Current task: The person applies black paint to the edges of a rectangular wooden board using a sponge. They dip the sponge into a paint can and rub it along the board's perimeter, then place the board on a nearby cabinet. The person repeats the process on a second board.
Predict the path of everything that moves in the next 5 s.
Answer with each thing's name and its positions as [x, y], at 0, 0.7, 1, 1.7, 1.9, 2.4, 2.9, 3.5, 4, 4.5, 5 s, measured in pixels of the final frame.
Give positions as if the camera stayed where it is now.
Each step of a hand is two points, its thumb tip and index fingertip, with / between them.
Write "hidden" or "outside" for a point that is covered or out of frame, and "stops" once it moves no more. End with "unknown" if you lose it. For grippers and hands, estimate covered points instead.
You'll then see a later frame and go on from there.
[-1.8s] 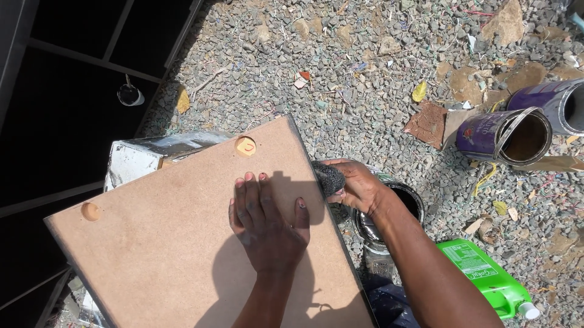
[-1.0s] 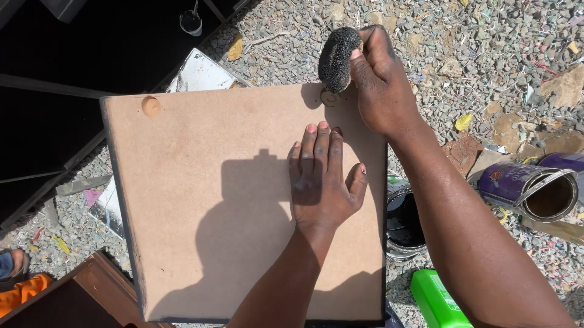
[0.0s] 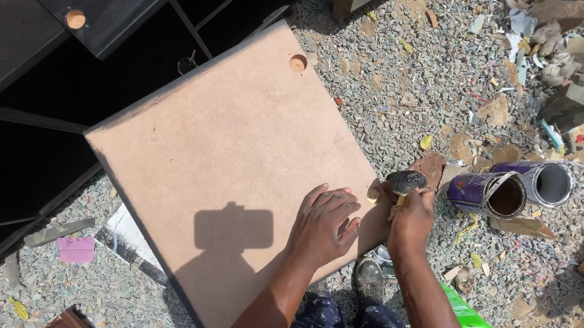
rectangular wooden board: [235, 187] [237, 169] [249, 183] stops
paint-soaked sponge: [405, 183] [395, 218] [390, 211] [390, 222] [382, 223] [393, 231] [438, 218] [437, 242] [397, 223] [389, 219] [384, 234]
left hand: [358, 218]/[360, 206] [392, 286]/[385, 273] [389, 282]/[375, 260] [387, 282]/[375, 261] [389, 276]/[374, 253] [388, 265]/[373, 243] [382, 261]/[376, 251] [382, 237]/[367, 215] [370, 255]/[360, 237] [369, 258]/[355, 239] [371, 252]/[360, 235]
right hand: [412, 193]/[412, 191] [399, 225]/[397, 213] [402, 212]/[393, 211] [395, 211]/[392, 213] [389, 216]/[384, 216] [396, 221]/[394, 222] [447, 216]/[440, 212] [436, 246]/[442, 244] [397, 226]/[400, 221] [395, 225]/[396, 225] [387, 230]/[385, 233]

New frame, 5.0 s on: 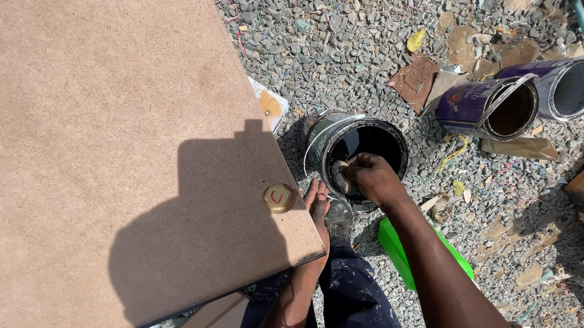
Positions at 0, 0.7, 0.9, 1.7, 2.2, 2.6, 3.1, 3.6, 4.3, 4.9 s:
rectangular wooden board: [108, 128] [108, 128] [108, 128] [108, 128] [48, 124] [63, 132] [55, 130] [54, 130] [51, 130] [58, 110]
paint-soaked sponge: [341, 176] [343, 177] [353, 187] [395, 207] [403, 215] [372, 222] [340, 261] [341, 288] [337, 294] [320, 206]
left hand: [323, 201]/[312, 179] [319, 197]/[311, 180] [319, 197]/[311, 179] [349, 250]/[327, 210] [297, 266]/[288, 233] [305, 283]/[341, 289] [242, 91]/[181, 163] [236, 77]/[181, 144] [231, 78]/[180, 144] [239, 70]/[194, 137]
right hand: [346, 171]/[344, 174] [341, 177]/[344, 177] [351, 191]/[351, 192] [407, 190]/[385, 177] [412, 209]/[386, 208] [392, 220]/[361, 197] [340, 256]/[337, 250] [341, 288]/[330, 275] [345, 299]/[334, 280] [324, 205]/[311, 194]

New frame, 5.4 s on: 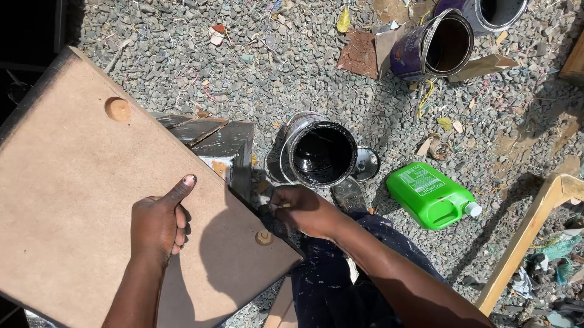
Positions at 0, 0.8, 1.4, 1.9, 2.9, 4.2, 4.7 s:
rectangular wooden board: [114, 214] [125, 234] [129, 237] [131, 234] [123, 224] stops
paint-soaked sponge: [271, 216] [230, 185] [198, 155] [261, 187] [171, 123] [173, 132] [197, 155]
left hand: [189, 179]/[185, 227] [184, 177]/[185, 225] [186, 176]/[185, 225] [186, 178]/[184, 228] [190, 173]/[171, 230] stops
right hand: [278, 216]/[270, 213] [230, 177]/[229, 178] [198, 143]/[203, 156] [263, 190]/[264, 173] [166, 122]/[169, 120] [154, 110]/[160, 115] [192, 150]/[198, 152]

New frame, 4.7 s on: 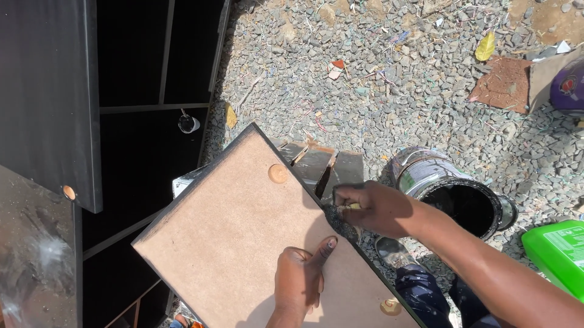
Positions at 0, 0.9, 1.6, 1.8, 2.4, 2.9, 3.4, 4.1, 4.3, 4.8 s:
rectangular wooden board: [269, 264] [262, 279] [298, 315] [310, 326] [310, 318] [307, 305] [301, 313] [294, 314] [291, 311] [286, 310]
paint-soaked sponge: [339, 216] [417, 215] [429, 265] [452, 281] [360, 155] [430, 293] outside [407, 282] [367, 210] [359, 167]
left hand: [334, 232]/[321, 290] [330, 237]/[317, 288] [373, 273]/[362, 311] [377, 273]/[362, 310] [384, 273]/[364, 315] [372, 267]/[359, 302] [384, 277]/[354, 314] [360, 258]/[359, 310] [354, 255]/[356, 304] [353, 260]/[354, 309]
right hand: [337, 212]/[339, 212] [419, 210]/[400, 212] [450, 267]/[444, 279] [470, 286]/[451, 265] [363, 157]/[343, 147] [437, 293]/[412, 290] outside [429, 286]/[413, 282] [382, 205]/[374, 202] [366, 168]/[369, 156]

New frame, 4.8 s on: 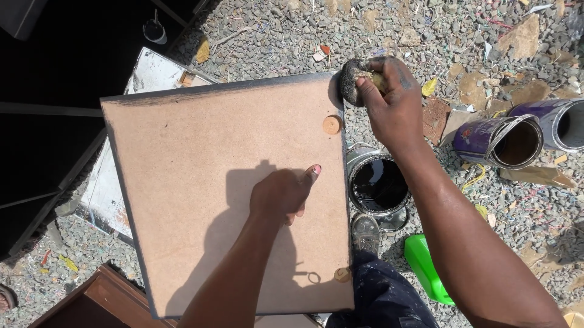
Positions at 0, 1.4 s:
paint-soaked sponge: [354, 82] [339, 285]
left hand: [317, 164]/[302, 208] [327, 172]/[297, 201]
right hand: [360, 82]/[365, 75] [353, 283]/[352, 261]

